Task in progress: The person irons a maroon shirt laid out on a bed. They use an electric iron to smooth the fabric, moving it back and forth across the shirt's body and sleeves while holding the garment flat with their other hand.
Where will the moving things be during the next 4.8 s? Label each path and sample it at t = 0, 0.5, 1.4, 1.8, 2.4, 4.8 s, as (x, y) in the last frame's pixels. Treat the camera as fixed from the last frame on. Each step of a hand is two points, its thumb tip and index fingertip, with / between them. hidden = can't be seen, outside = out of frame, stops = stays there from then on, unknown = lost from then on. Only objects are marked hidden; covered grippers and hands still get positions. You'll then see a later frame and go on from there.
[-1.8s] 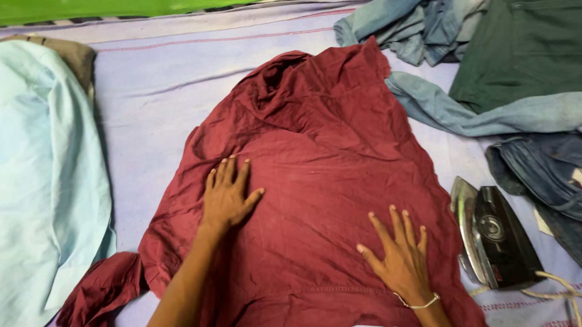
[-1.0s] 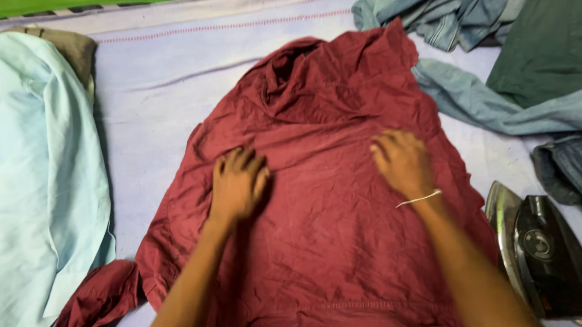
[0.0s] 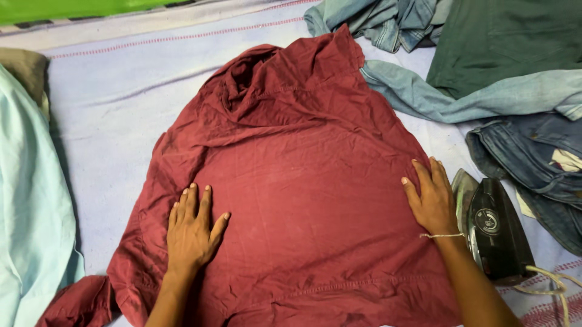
black and silver electric iron: (489, 227) (489, 227) (489, 227) (489, 227) (489, 227) outside
left hand: (227, 213)/(206, 184) (226, 236)/(203, 204) (186, 254)/(164, 224) (205, 241)/(179, 211) (249, 251)/(228, 218) (306, 302)/(306, 260)
right hand: (405, 181)/(416, 159) (385, 235)/(396, 204) (386, 230)/(396, 203) (385, 235)/(395, 206) (385, 238)/(396, 208) outside

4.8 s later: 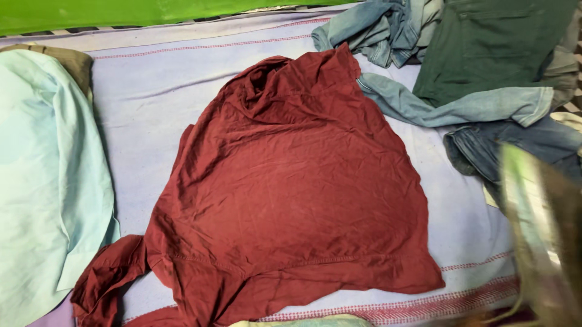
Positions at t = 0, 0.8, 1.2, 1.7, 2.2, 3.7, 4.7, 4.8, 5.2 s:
black and silver electric iron: (544, 232) (239, 221) (221, 214) (227, 213) (236, 207) (258, 220) (266, 211) stops
left hand: (309, 250)/(309, 220) (92, 262)/(139, 220) (138, 186)/(166, 168) (205, 196)/(198, 178) (210, 207)/(207, 184) (233, 206)/(226, 184) (233, 206)/(226, 185) (233, 206)/(226, 184) (239, 208)/(227, 187)
right hand: (515, 226)/(518, 220) (228, 198)/(234, 202) (210, 191)/(220, 185) (216, 192)/(227, 190) (226, 188)/(240, 184) (252, 200)/(253, 176) (259, 197)/(260, 173) (266, 200)/(267, 175) (261, 195)/(262, 171)

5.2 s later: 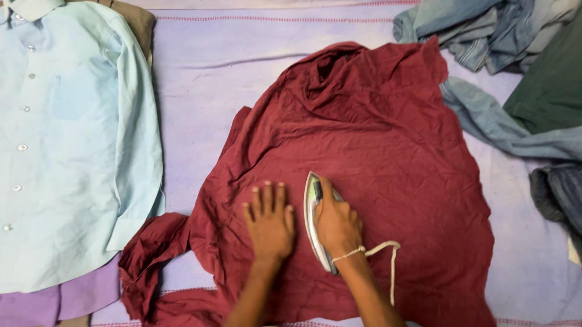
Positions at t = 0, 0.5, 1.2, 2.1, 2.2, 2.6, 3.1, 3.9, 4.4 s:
black and silver electric iron: (326, 223) (339, 230) (354, 228) (390, 230) (395, 228) (398, 232) (413, 230) (443, 242) (454, 248)
left hand: (289, 208)/(279, 184) (299, 222)/(292, 196) stops
right hand: (319, 202)/(323, 176) (334, 211)/(340, 183) (350, 207)/(355, 180) (389, 211)/(394, 183) (395, 208)/(404, 181) (397, 216)/(391, 187) (418, 209)/(429, 183) (451, 222)/(465, 195) (457, 231)/(463, 200)

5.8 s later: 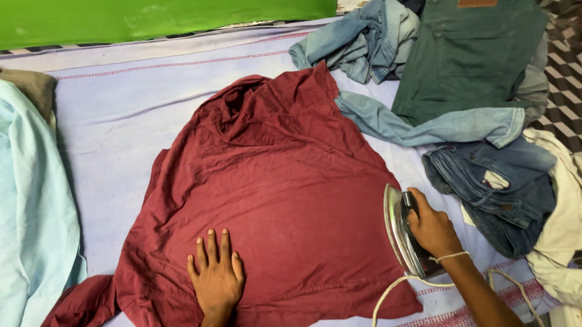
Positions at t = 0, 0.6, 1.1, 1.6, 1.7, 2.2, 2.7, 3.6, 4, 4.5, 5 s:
black and silver electric iron: (408, 232) (418, 248) (413, 227) (411, 209) (411, 206) (411, 204) (400, 230) (348, 254) (322, 256) (335, 232) (390, 225)
right hand: (411, 215)/(414, 187) (420, 232)/(421, 203) (415, 209)/(417, 183) (413, 191)/(418, 166) (413, 186)/(419, 162) (412, 186)/(420, 162) (401, 222)/(399, 198) (349, 272)/(336, 256) (307, 268)/(306, 252) (323, 210)/(336, 204) (388, 197)/(402, 202)

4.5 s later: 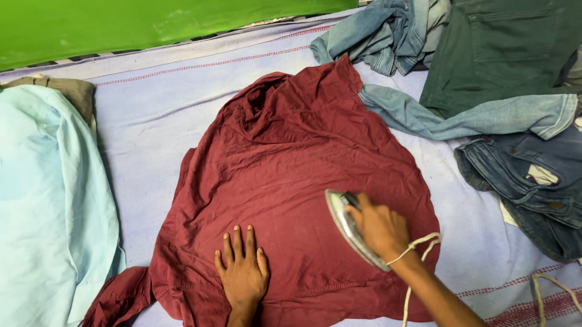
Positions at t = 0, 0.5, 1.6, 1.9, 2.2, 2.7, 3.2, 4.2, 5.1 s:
black and silver electric iron: (358, 229) (418, 224) (313, 224) (304, 206) (309, 215) (325, 237) (318, 207) (326, 189) (345, 186)
left hand: (260, 250)/(248, 227) (259, 250)/(248, 226) (259, 252)/(247, 229) (259, 253)/(247, 229) (258, 253)/(246, 229) (255, 247)/(244, 227) (285, 165)/(283, 150) (291, 168)/(282, 146) (291, 169)/(283, 146)
right hand: (346, 207)/(359, 201) (416, 194)/(430, 199) (305, 209)/(300, 183) (295, 189)/(294, 166) (300, 198)/(300, 174) (317, 219)/(314, 193) (312, 190)/(311, 167) (322, 169)/(325, 149) (341, 166)/(346, 147)

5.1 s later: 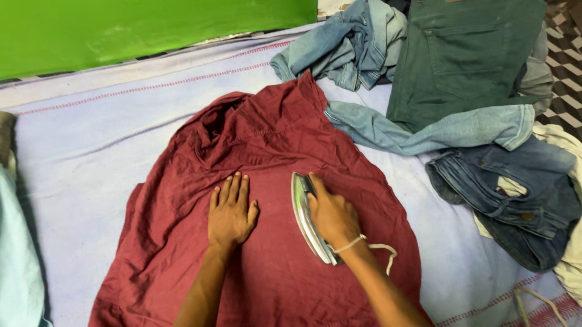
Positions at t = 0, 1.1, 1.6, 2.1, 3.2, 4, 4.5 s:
black and silver electric iron: (315, 218) (347, 210) (364, 202) (382, 193) (407, 206) (420, 242) (402, 193)
right hand: (308, 197)/(313, 173) (345, 188)/(350, 164) (362, 180)/(369, 158) (380, 171)/(387, 148) (408, 184)/(416, 162) (422, 221)/(427, 196) (404, 171)/(409, 149)

